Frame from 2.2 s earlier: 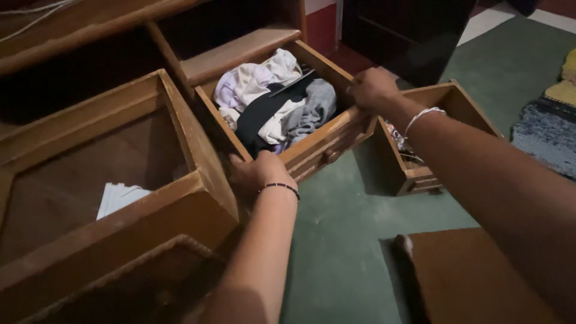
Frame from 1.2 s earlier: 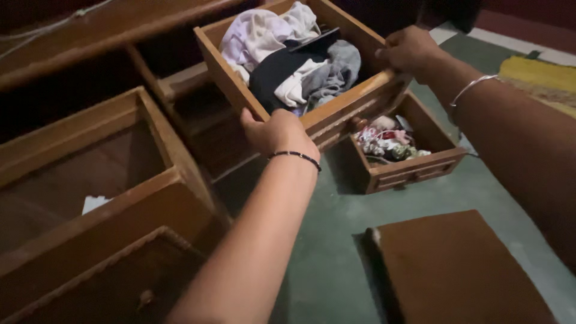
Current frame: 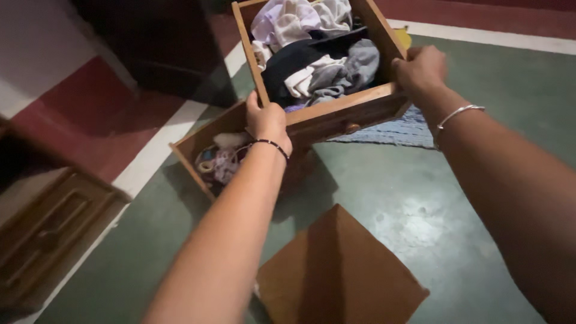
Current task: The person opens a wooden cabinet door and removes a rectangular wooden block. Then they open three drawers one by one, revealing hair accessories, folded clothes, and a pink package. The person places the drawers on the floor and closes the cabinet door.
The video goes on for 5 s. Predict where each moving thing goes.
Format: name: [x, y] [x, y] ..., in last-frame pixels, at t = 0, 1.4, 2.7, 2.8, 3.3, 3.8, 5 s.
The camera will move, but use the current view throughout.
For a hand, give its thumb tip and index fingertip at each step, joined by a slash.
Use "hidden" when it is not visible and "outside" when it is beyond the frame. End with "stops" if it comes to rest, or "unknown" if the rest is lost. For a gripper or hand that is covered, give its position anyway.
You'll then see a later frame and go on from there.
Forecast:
wooden drawer with clothes: [322, 63] [355, 121] [365, 120] [365, 120] [365, 120] hidden hidden
wooden drawer with pink package and green yarn: [49, 236] [49, 236] [49, 236] [49, 236] [49, 236] [83, 245] [82, 249]
left hand: [272, 109]/[260, 89] [319, 154]/[307, 133] [171, 175]/[169, 168] [137, 189]/[133, 182] [69, 237]/[62, 241] [61, 250]/[60, 250] [64, 243]/[65, 247]
right hand: [394, 63]/[403, 60] [410, 124]/[418, 120] [212, 103]/[219, 92] [177, 119]/[183, 111] [79, 196]/[86, 191] [64, 236]/[73, 224] [43, 255]/[62, 250]

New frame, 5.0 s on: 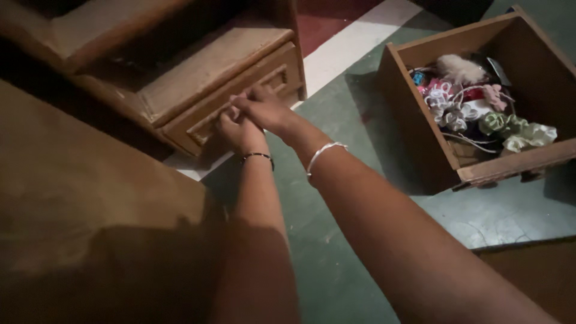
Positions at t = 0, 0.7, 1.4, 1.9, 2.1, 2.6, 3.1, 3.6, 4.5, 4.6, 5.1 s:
wooden drawer with pink package and green yarn: [234, 106] [242, 99] [245, 101] [247, 102] [248, 103] [249, 104] [251, 109] [254, 108] [261, 112] [261, 113] [259, 117]
left hand: [245, 95]/[240, 99] [255, 116]/[252, 114] [250, 121]/[210, 105] [249, 128]/[223, 119] [251, 125]/[230, 129] [233, 130]/[200, 124] [201, 140]/[167, 140] [192, 149]/[184, 155] [202, 157]/[199, 169] [200, 156]/[204, 171] [199, 161]/[200, 175]
right hand: [232, 98]/[241, 101] [239, 111]/[247, 119] [255, 108]/[260, 76] [263, 130]/[266, 94] [278, 133]/[277, 103] [278, 128]/[280, 101] [296, 82]/[316, 56] [305, 78]/[323, 80] [312, 83]/[327, 84] [311, 83]/[324, 84] [313, 87]/[324, 85]

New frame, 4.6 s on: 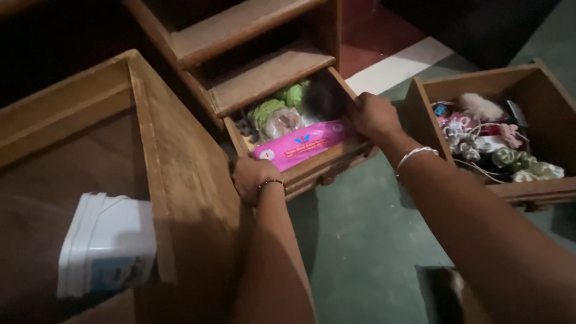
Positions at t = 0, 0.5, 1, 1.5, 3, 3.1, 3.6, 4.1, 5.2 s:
wooden drawer with pink package and green yarn: [299, 131] [297, 133] [303, 140] [332, 149] outside outside outside outside outside
left hand: [254, 152]/[253, 166] [252, 156]/[249, 169] [258, 167]/[248, 173] [277, 178]/[270, 180] outside outside outside outside outside
right hand: [349, 104]/[359, 107] [351, 107]/[359, 108] [364, 113]/[369, 113] [391, 113]/[396, 111] outside outside unknown

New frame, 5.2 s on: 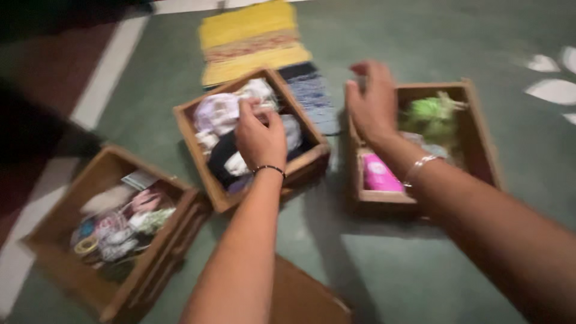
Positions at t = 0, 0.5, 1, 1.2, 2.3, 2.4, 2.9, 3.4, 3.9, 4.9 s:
left hand: [270, 117]/[259, 107] outside outside unknown
right hand: [352, 85]/[358, 71] outside outside unknown

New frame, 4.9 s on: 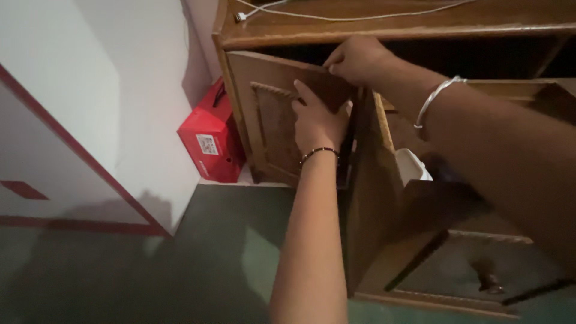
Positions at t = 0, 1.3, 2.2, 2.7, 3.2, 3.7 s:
wooden cabinet door: [290, 121] [273, 118] [267, 118] stops
left hand: [349, 103]/[291, 81] [338, 106]/[318, 86] [324, 129]/[313, 105] [329, 136]/[309, 100] [327, 137]/[309, 101] [329, 131]/[312, 99]
right hand: [330, 70]/[323, 65] [329, 68]/[318, 56] [319, 85]/[317, 57] [325, 83]/[320, 60] [323, 85]/[318, 56] [320, 79]/[319, 63]

